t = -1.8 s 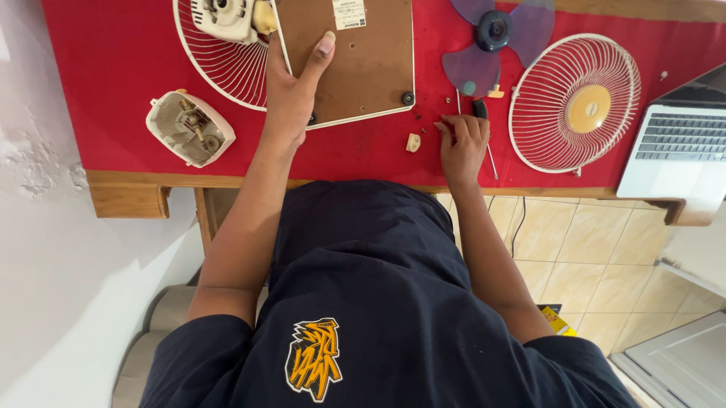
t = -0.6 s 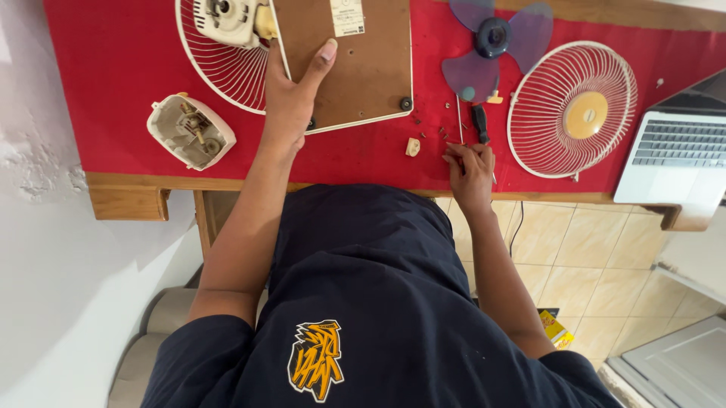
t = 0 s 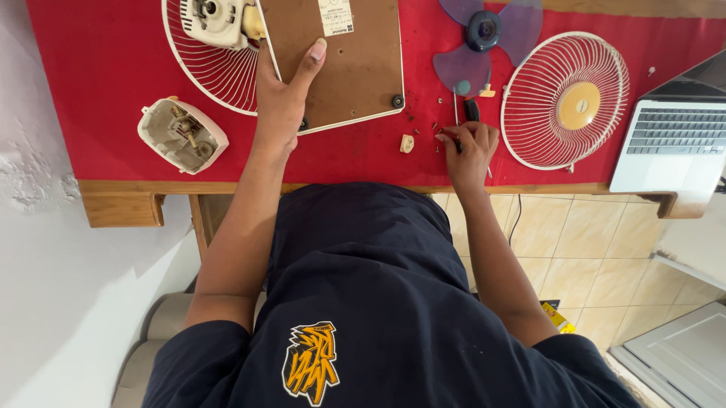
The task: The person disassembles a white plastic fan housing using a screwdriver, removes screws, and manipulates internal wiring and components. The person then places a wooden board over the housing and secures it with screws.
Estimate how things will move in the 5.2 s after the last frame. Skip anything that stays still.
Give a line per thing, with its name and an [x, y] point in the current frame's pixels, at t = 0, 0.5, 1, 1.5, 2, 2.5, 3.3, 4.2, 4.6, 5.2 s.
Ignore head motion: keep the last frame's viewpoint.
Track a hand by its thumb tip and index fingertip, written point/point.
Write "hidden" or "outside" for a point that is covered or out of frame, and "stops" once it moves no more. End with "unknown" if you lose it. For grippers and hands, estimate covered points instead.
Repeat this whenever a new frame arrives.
black and orange screwdriver: [457, 138] [457, 138] [457, 138] [457, 138] [457, 138] [457, 138] hidden [465, 152] [420, 119] [411, 117]
small metal screw: [438, 134] [415, 109] [351, 99] [343, 100] stops
white fan body with brown base board: [335, 60] [338, 55] [318, 45] [318, 44] [319, 49] [317, 48] [318, 47] [323, 46] [321, 45] [318, 43]
left hand: [319, 50]/[301, 27] [322, 45]/[301, 20] [305, 38]/outside [322, 47]/[297, 14] [320, 45]/outside [313, 45]/outside [312, 42]/outside [316, 35]/outside [313, 34]/outside [311, 34]/outside
right hand: [439, 133]/[448, 130] [414, 118]/[422, 111] [355, 105]/[356, 95] [347, 108]/[350, 96] [342, 115]/[346, 97] [343, 111]/[343, 103] [431, 107]/[437, 97] [493, 151]/[542, 132] [449, 106]/[491, 87] [437, 104]/[476, 88]

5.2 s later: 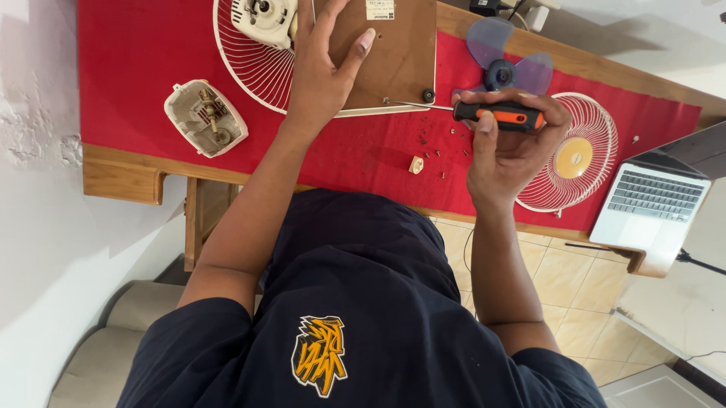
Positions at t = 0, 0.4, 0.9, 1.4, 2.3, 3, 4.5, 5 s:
black and orange screwdriver: [474, 112] [442, 115] [440, 107] [392, 94] [449, 116] [441, 114] [441, 107] [435, 113]
small metal screw: [386, 100] [388, 102] [386, 105] [358, 96] [400, 109] [398, 102] stops
white fan body with brown base board: [374, 46] [379, 48] [376, 46] [345, 40] [390, 53] stops
left hand: [371, 37]/outside [376, 39]/outside [375, 41]/outside [340, 33]/outside [394, 50]/outside [390, 47]/outside [388, 43]/outside [388, 40]/outside
right hand: [483, 112]/[522, 103] [439, 124]/[484, 90] [437, 120]/[475, 94] [411, 102]/[424, 90] [452, 126]/[496, 121] [449, 123]/[487, 117] [440, 124]/[482, 109] [445, 128]/[486, 126]

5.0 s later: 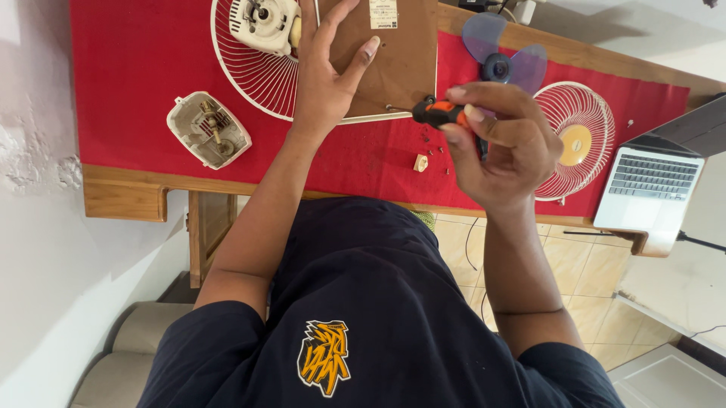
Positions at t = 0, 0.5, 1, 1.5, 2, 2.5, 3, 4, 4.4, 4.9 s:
black and orange screwdriver: [429, 112] [435, 115] [432, 106] [431, 108] [433, 110] [428, 106] [431, 105] [436, 113] [437, 114] [452, 108]
right hand: [440, 126]/[481, 122] [429, 125]/[476, 112] [445, 120]/[476, 109] [430, 124]/[484, 107] [432, 127]/[473, 106] [448, 123]/[467, 110] [434, 122]/[469, 106] [448, 125]/[478, 118] [443, 122]/[478, 121] [474, 103]/[515, 101]

